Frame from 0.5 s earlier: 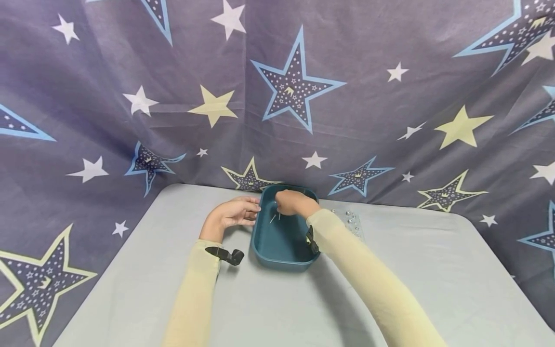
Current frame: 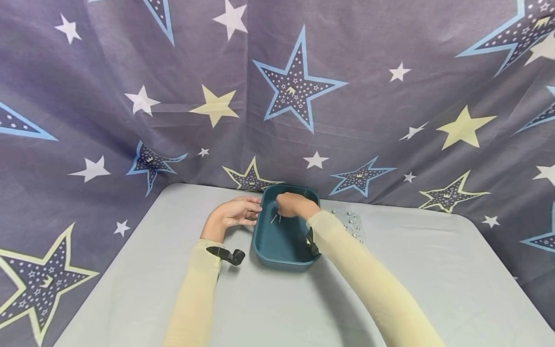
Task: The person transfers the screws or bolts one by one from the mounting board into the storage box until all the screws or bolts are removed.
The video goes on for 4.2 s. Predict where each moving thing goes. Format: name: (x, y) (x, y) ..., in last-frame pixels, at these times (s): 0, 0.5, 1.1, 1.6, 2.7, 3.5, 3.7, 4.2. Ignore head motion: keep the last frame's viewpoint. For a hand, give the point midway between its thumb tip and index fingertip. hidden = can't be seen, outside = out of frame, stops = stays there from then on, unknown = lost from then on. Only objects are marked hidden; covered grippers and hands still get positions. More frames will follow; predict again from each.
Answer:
right hand: (274, 211) (273, 213) (272, 214) (275, 213) (307, 201) (332, 224) (330, 227) (323, 230)

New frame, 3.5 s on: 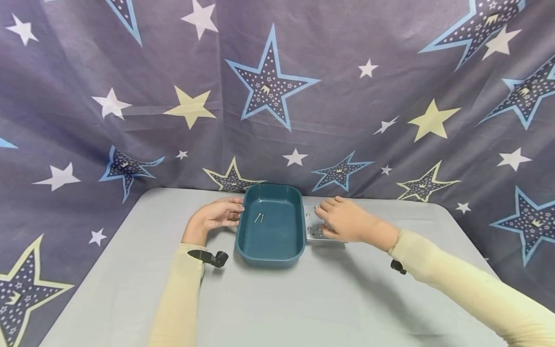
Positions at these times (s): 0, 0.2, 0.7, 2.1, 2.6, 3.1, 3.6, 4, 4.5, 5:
right hand: (313, 220) (311, 223) (305, 226) stops

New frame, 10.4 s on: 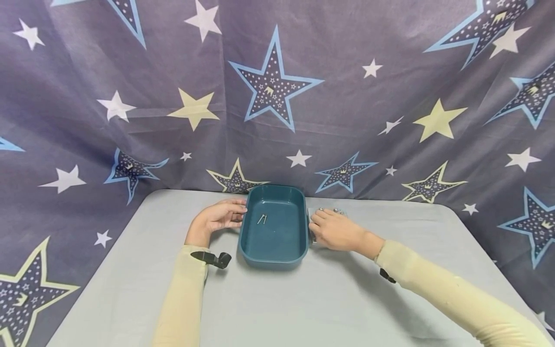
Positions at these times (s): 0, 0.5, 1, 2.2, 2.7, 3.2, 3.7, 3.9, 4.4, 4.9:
small metal screw: hidden hidden hidden hidden hidden (315, 229) (315, 222) (314, 217) (307, 210) (298, 206)
right hand: (308, 231) (307, 230) (310, 231) (309, 229) (311, 229) (310, 224) (310, 215) (309, 209) (301, 202) (294, 200)

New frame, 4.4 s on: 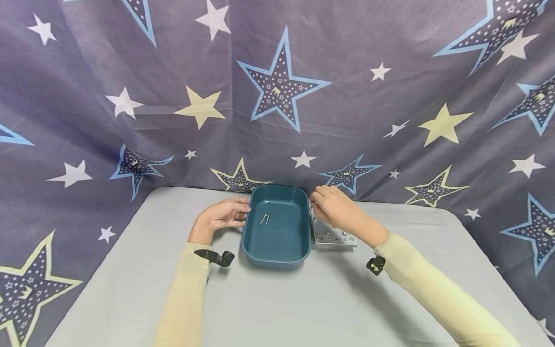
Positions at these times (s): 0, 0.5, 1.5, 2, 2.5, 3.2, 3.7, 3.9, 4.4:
small metal screw: (311, 211) (302, 207) (284, 210) (278, 211) (275, 215) (273, 219) stops
right hand: (305, 202) (298, 200) (278, 203) (273, 203) (269, 204) (266, 209) stops

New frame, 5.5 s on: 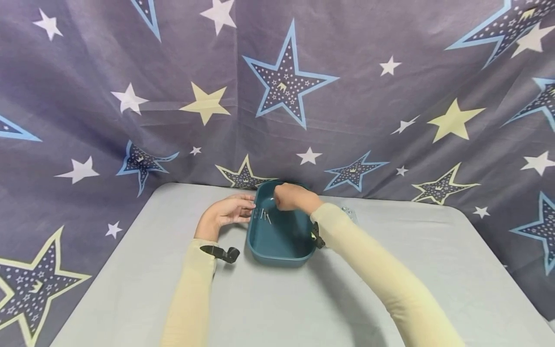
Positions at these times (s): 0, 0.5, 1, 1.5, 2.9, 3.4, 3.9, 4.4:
right hand: (275, 204) (282, 200) (306, 200) (328, 212) (348, 230) stops

